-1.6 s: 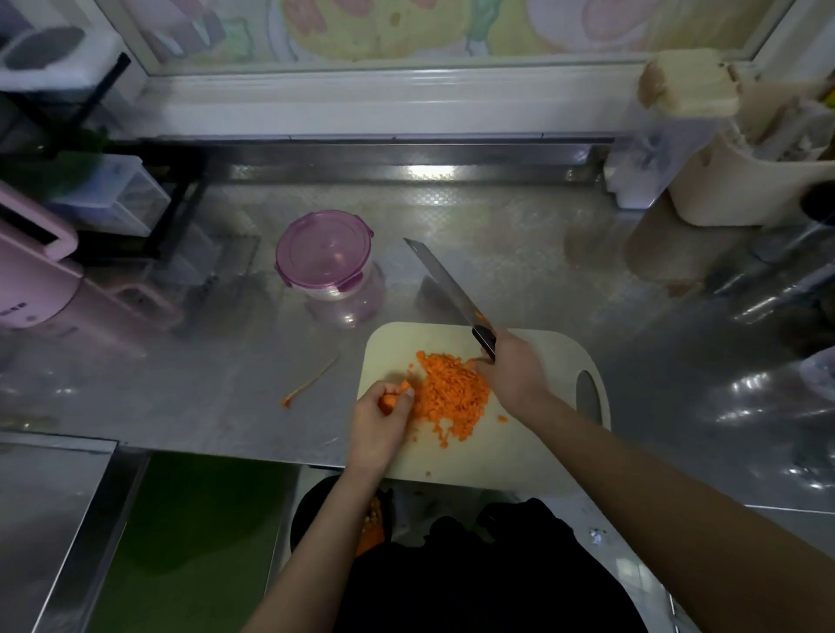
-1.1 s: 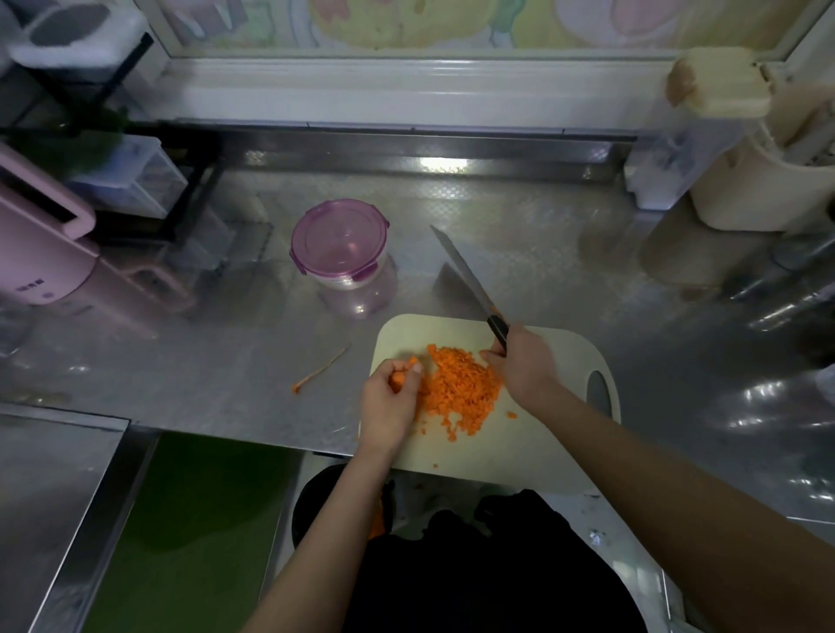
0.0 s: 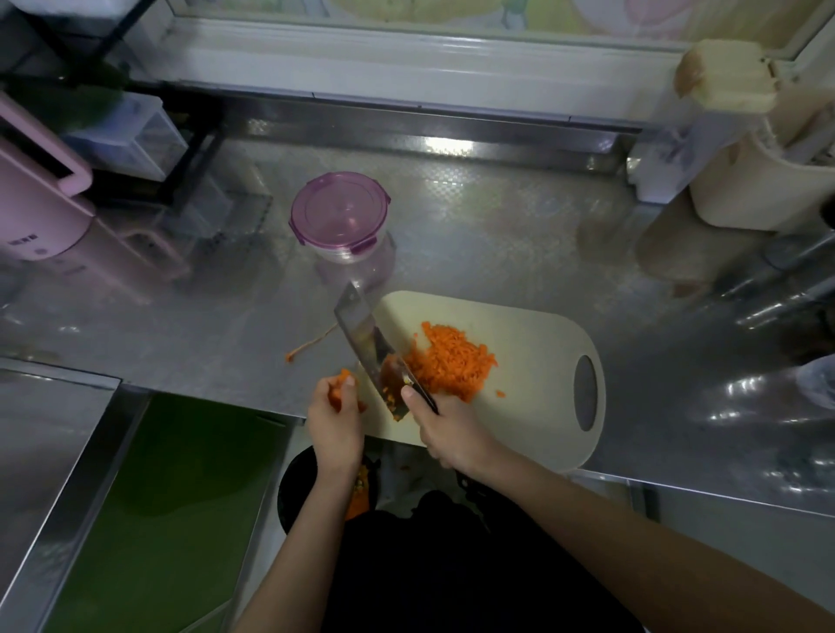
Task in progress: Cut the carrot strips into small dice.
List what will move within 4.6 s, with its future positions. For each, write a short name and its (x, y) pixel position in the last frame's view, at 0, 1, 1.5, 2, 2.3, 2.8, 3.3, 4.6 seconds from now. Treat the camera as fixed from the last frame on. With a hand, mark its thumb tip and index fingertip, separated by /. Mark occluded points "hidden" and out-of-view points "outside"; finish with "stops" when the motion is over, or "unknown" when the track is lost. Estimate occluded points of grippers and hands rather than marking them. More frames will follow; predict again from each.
cleaver with black handle: (385, 363) (432, 344) (436, 334) (444, 331) (447, 330) (444, 331) (424, 339) (418, 340)
bunch of carrot slices and strips: (341, 388) (406, 378) (410, 372) (412, 367) (420, 362) (407, 360) (397, 366) (412, 374)
pile of diced carrot: (451, 362) (477, 348) stops
left hand: (345, 374)/(354, 384) (416, 373)/(414, 386) (416, 379)/(410, 341) (423, 365)/(412, 337) (431, 366)/(419, 350) (423, 360)/(412, 357) (405, 367)/(378, 346) (390, 359)/(389, 357)
right hand: (401, 387)/(419, 424) (444, 390)/(454, 421) (451, 378)/(469, 409) (460, 376)/(478, 408) (465, 373)/(481, 404) (463, 375)/(478, 404) (439, 387)/(444, 401) (438, 385)/(454, 418)

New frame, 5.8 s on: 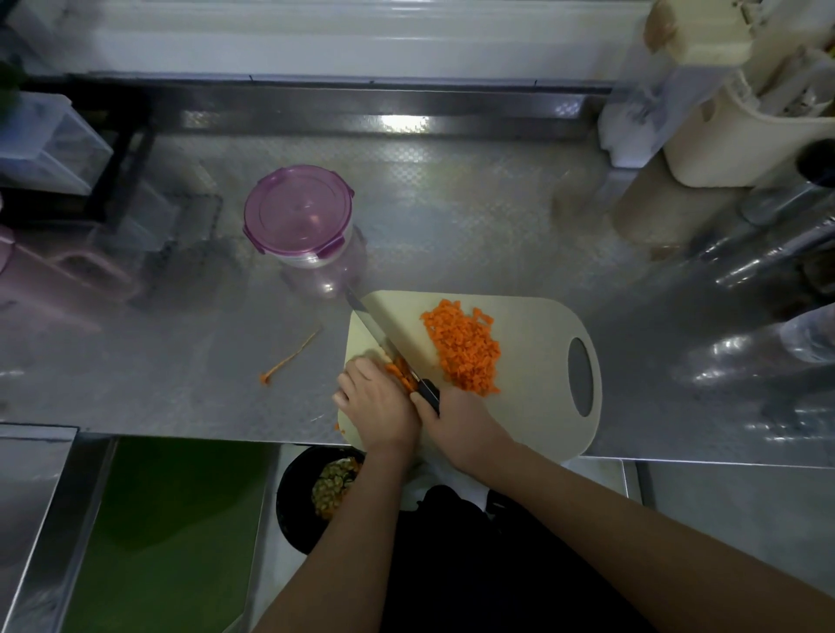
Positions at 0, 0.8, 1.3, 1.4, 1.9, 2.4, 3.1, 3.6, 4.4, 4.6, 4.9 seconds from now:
right hand: (412, 392)/(437, 420) (433, 407)/(458, 435) (431, 410)/(456, 439) (428, 408)/(453, 437) (418, 401)/(446, 428) (418, 408)/(443, 430) (407, 374)/(431, 416) (406, 360)/(437, 406) (424, 375)/(444, 431) (420, 384)/(454, 434) (415, 393)/(432, 426)

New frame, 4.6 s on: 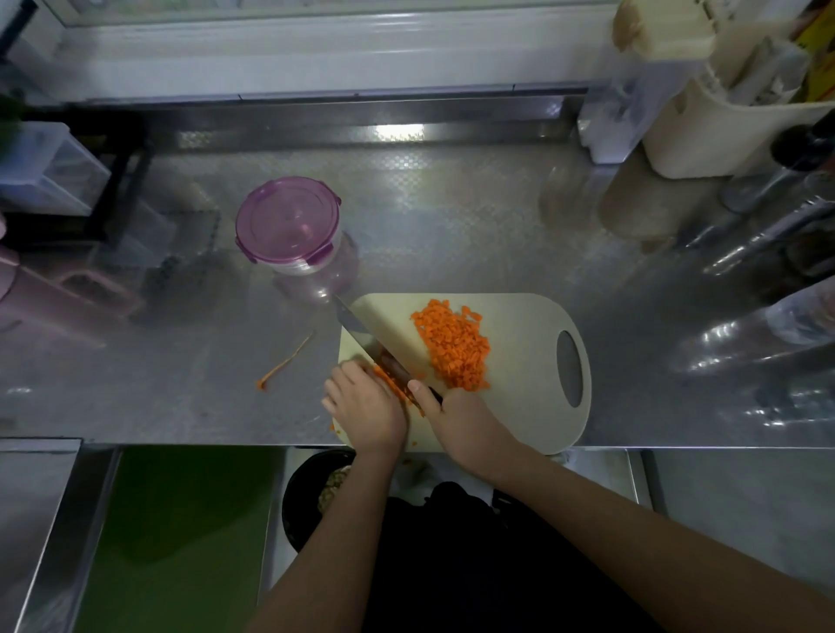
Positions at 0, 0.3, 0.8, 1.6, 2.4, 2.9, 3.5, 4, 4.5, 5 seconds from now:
cleaver with black handle: (381, 354) (375, 359) (371, 355) (374, 349) (380, 354) (373, 356) (372, 355) (373, 357) (368, 364) (365, 356)
left hand: (366, 373)/(367, 378) (371, 379)/(364, 377) (375, 384)/(363, 377) (372, 376)/(361, 375) (349, 367)/(358, 370) (376, 381)/(370, 390) (368, 386)/(368, 389) (370, 388)/(367, 389) (377, 395)/(367, 392) (376, 395)/(369, 392)
right hand: (409, 380)/(444, 428) (405, 389)/(423, 422) (398, 380)/(415, 401) (402, 369)/(417, 411) (410, 379)/(424, 422) (400, 381)/(406, 398) (402, 382)/(417, 410) (402, 387)/(419, 422) (393, 385)/(419, 411) (392, 380)/(412, 401)

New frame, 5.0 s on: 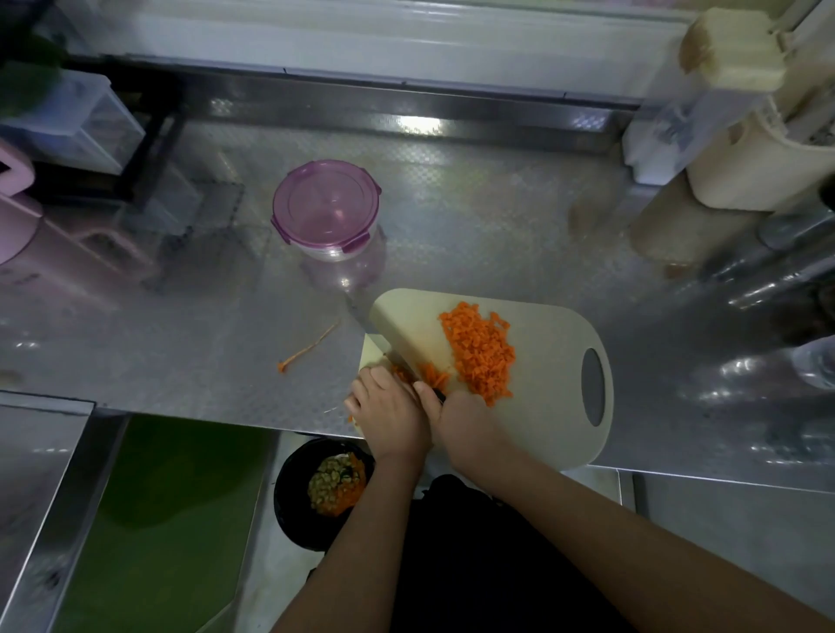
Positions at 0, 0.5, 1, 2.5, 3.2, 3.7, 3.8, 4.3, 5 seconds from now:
left hand: (394, 392)/(389, 388) (403, 397)/(387, 385) (400, 376)/(393, 391) (395, 382)/(391, 388) stops
right hand: (418, 380)/(433, 403) (424, 379)/(429, 403) (410, 367)/(423, 402) (433, 377)/(443, 426) (422, 376)/(427, 390) (412, 377)/(432, 404) (411, 375)/(430, 406) (429, 362)/(433, 419) (425, 380)/(436, 414)

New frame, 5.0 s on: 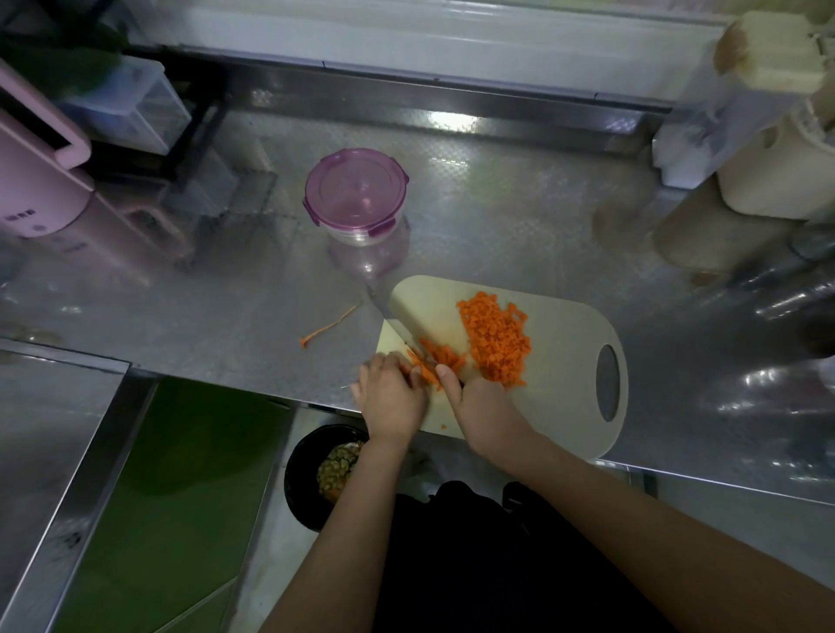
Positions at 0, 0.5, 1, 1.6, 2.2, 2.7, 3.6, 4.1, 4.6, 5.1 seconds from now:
cleaver with black handle: (406, 338) (408, 330) (411, 328) (400, 338) (408, 326) (410, 333) (400, 340) (432, 316) (463, 306) (474, 354)
left hand: (411, 363)/(405, 369) (413, 364)/(407, 366) (412, 365)/(407, 374) (411, 372)/(409, 376) (417, 369)/(413, 377) (416, 368)/(410, 377) (410, 374)/(410, 376) (420, 365)/(410, 375) (394, 361)/(396, 351) (382, 299)/(378, 297)
right hand: (441, 361)/(449, 397) (439, 354)/(440, 387) (446, 353)/(454, 405) (424, 363)/(433, 374) (442, 345)/(452, 398) (444, 354)/(447, 398) (430, 358)/(445, 385) (465, 345)/(467, 395) (492, 334)/(501, 380) (520, 384)/(530, 368)

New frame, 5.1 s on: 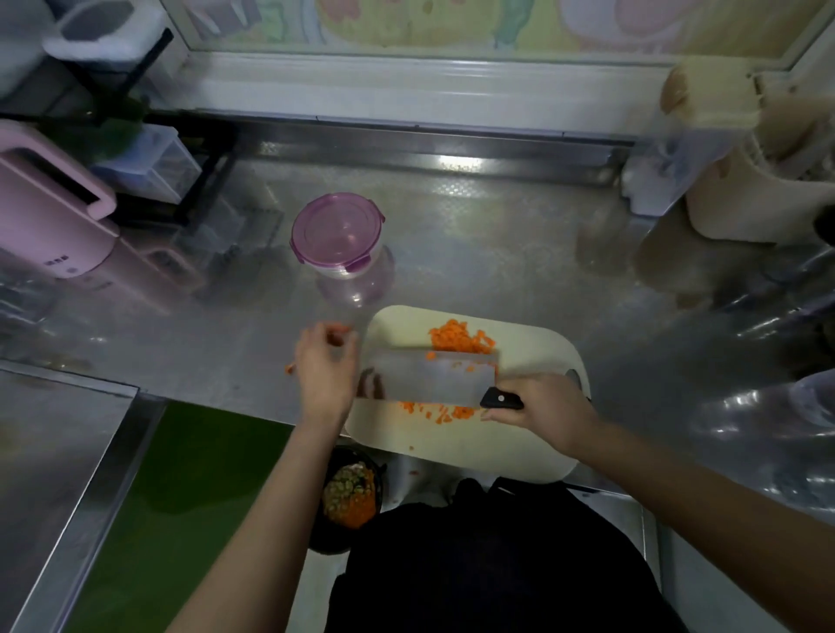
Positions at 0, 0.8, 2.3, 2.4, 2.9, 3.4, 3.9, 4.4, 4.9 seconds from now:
cleaver with black handle: (437, 380) (473, 356) (462, 345) (459, 343) (451, 334) (444, 330) (432, 349) (413, 355) (430, 347)
bunch of carrot slices and strips: (411, 387) (411, 387) (421, 378) (421, 379) (425, 377) (425, 380) (419, 383) (422, 382) (416, 387)
left hand: (350, 330)/(348, 328) (421, 309)/(420, 312) (413, 389)/(418, 369) (411, 391)/(419, 364) (434, 383)/(420, 359) (436, 390)/(425, 364) (419, 391)/(408, 366) (413, 400)/(410, 385) (408, 402)/(405, 360)
right hand: (477, 408)/(491, 393) (501, 393)/(523, 407) (489, 383)/(505, 414) (488, 382)/(503, 414) (475, 374)/(482, 410) (469, 369)/(477, 407) (455, 374)/(469, 420) (436, 388)/(457, 422) (459, 375)/(472, 417)

